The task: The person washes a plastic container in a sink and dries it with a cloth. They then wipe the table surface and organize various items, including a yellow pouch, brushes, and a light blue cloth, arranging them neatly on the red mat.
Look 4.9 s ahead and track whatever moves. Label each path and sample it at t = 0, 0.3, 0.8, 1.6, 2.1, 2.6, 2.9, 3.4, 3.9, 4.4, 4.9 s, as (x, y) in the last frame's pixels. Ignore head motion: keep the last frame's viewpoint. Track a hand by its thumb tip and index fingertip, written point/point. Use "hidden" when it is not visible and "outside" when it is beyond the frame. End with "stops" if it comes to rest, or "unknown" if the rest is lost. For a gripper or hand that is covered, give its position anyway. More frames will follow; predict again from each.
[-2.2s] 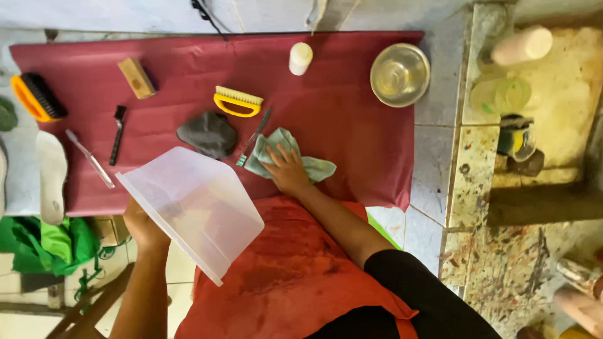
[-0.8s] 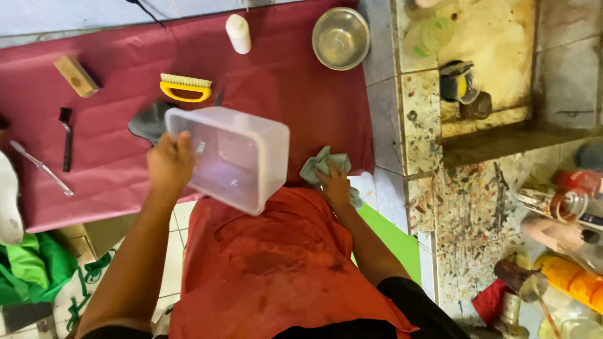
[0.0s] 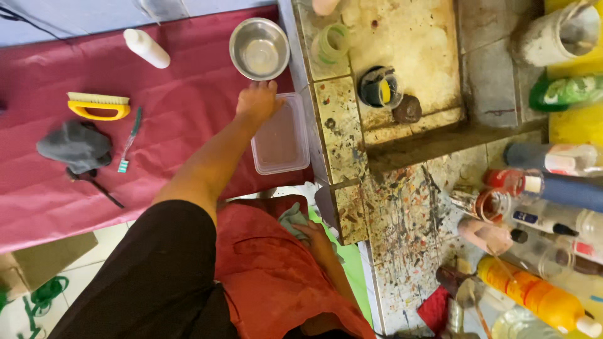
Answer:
light blue cloth: (295, 222) (279, 208) (206, 161) (213, 147) stops
yellow and dark gray cloth: (75, 146) (75, 146) (75, 146) (74, 142) (23, 148) (27, 155) (13, 165) (1, 166) outside outside (42, 191)
left hand: (286, 104)/(274, 91) (229, 185)/(219, 175) (114, 251)/(120, 254) (66, 173)/(60, 138) (6, 144)/(15, 142) (35, 185)/(24, 166) outside outside outside outside outside
right hand: (303, 247)/(290, 229) (289, 232)/(275, 217) (177, 170)/(180, 155) (86, 184)/(80, 163) (56, 158)/(60, 144) (29, 174)/(45, 168) outside/(8, 158) outside (19, 129)/(10, 125) (75, 192)/(66, 193) (88, 184)/(88, 177)

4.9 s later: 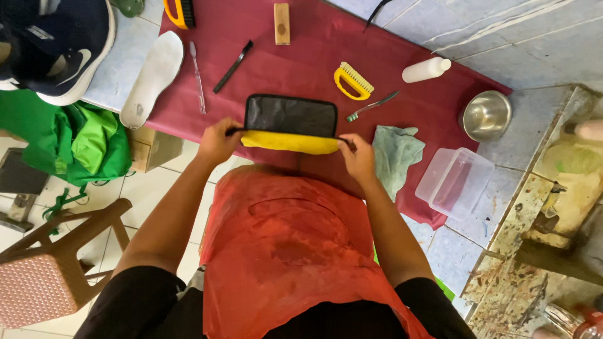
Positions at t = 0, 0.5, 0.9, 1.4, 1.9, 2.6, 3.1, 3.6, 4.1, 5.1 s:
light blue cloth: (397, 156) (397, 156) (397, 156) (397, 156) (397, 156) (397, 156) (397, 156) (397, 156) (401, 154) (328, 148)
yellow and dark gray cloth: (290, 125) (292, 115) (293, 115) (292, 109) (266, 100) (305, 63) (363, 33) (339, 46) stops
thin black brush: (300, 163) (300, 163) (300, 163) (300, 163) (300, 163) (300, 163) (300, 163) (300, 163) (308, 137) (257, 106)
left hand: (247, 137)/(247, 130) (263, 124)/(235, 117) (264, 114)/(259, 115) (258, 110)/(254, 107) (247, 91)/(247, 109) (313, 71)/(310, 58) (365, 35)/(361, 24) (330, 60)/(313, 35) (315, 152)/(300, 145) (262, 115)/(258, 113)
right hand: (338, 144)/(339, 139) (332, 123)/(347, 123) (320, 124)/(334, 125) (319, 106)/(337, 103) (240, 133)/(248, 122) (334, 75)/(330, 76) (366, 93)/(367, 82) (373, 142)/(382, 137) (380, 159)/(404, 144) (320, 158)/(322, 141)

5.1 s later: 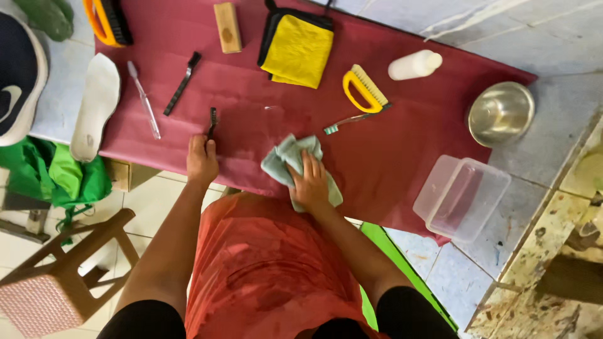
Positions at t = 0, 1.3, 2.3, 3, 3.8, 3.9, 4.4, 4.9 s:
light blue cloth: (300, 168) (247, 99) (384, 154) (326, 104) (324, 153) (324, 180) (348, 198) (368, 235)
thin black brush: (211, 128) (155, 133) (364, 120) (261, 136) (268, 158) (277, 161) (353, 151) (348, 147)
teal toothbrush: (352, 120) (352, 120) (376, 122) (286, 112) (295, 135) (303, 138) (369, 137) (375, 146)
yellow scrub brush with white bristles: (364, 89) (364, 89) (364, 89) (361, 74) (365, 57) stops
left hand: (213, 141)/(210, 139) (150, 141)/(156, 145) (348, 120)/(345, 113) (260, 141)/(257, 135) (269, 165)/(264, 163) (276, 167)/(270, 165) (346, 151)/(340, 148) (277, 60)/(260, 31)
right hand: (285, 183)/(287, 164) (221, 116)/(221, 101) (376, 166)/(389, 149) (318, 116)/(322, 94) (326, 165)/(328, 152) (327, 191)/(327, 178) (345, 217)/(353, 200) (367, 244)/(367, 238)

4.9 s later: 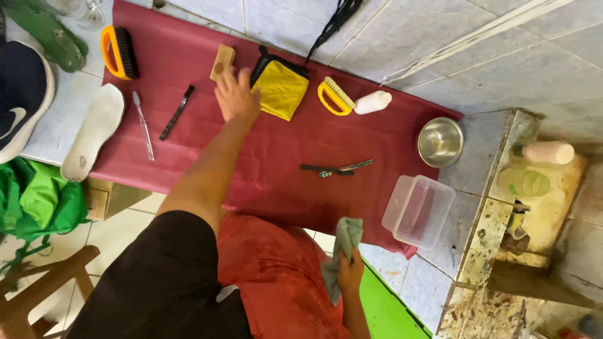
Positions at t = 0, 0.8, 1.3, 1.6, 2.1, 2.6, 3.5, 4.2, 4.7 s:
light blue cloth: (343, 252) (366, 220) (298, 211) (250, 266) (213, 282) (188, 295) (128, 319) (247, 291) (237, 279)
wooden block brush: (222, 62) (282, 140) hidden hidden hidden hidden (274, 147) stops
left hand: (265, 97)/(252, 74) (289, 165)/(293, 141) (289, 206)/(294, 181) (243, 280)/(238, 264) (191, 299)/(174, 282) outside outside (242, 267)/(222, 262) (200, 306)/(181, 291)
right hand: (342, 255)/(342, 250) (375, 236)/(379, 215) (317, 219)/(345, 205) (273, 231)/(276, 208) (260, 255)/(265, 235) (253, 248)/(242, 234) (184, 228)/(171, 209) (160, 305)/(177, 295) (293, 253)/(284, 239)

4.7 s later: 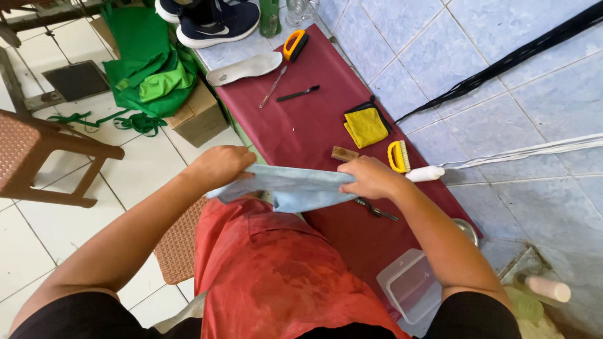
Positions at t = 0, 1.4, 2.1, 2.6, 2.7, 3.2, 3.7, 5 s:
light blue cloth: (292, 186) (265, 173) (212, 197) (248, 174) (262, 164) (279, 151) (260, 171) (207, 115)
left hand: (253, 186)/(251, 167) (234, 206)/(235, 192) (209, 218)/(208, 216) (232, 187)/(240, 187) (235, 167)/(242, 172) (195, 130)/(222, 123) (216, 169)/(214, 153) (159, 100)/(155, 67)
right hand: (344, 193)/(341, 184) (307, 181)/(304, 175) (273, 132)/(281, 125) (290, 155)/(263, 165) (303, 164)/(287, 166) (380, 166)/(383, 149) (342, 179)/(345, 163) (304, 138)/(293, 126)

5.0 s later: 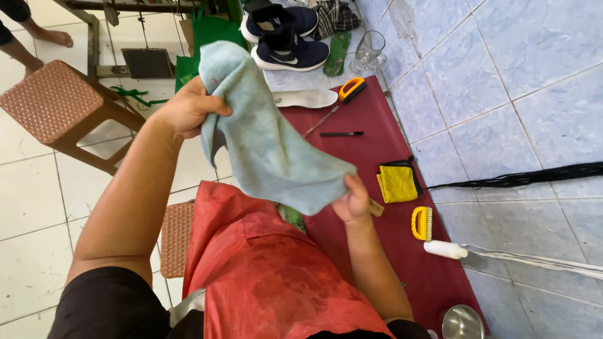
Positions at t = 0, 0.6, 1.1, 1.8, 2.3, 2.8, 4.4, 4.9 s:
light blue cloth: (266, 138) (277, 120) (119, 205) (233, 156) (364, 76) (400, 71) (427, 50) (416, 55)
left hand: (233, 118)/(239, 89) (176, 112)/(139, 86) outside (109, 164)/(104, 155) (265, 12)/(265, 12) outside unknown
right hand: (344, 181)/(337, 168) (372, 130)/(396, 112) (252, 133)/(249, 104) (354, 128)/(351, 119) (510, 117)/(513, 121) (511, 124)/(509, 131) (538, 115)/(556, 115) (533, 125)/(545, 126)

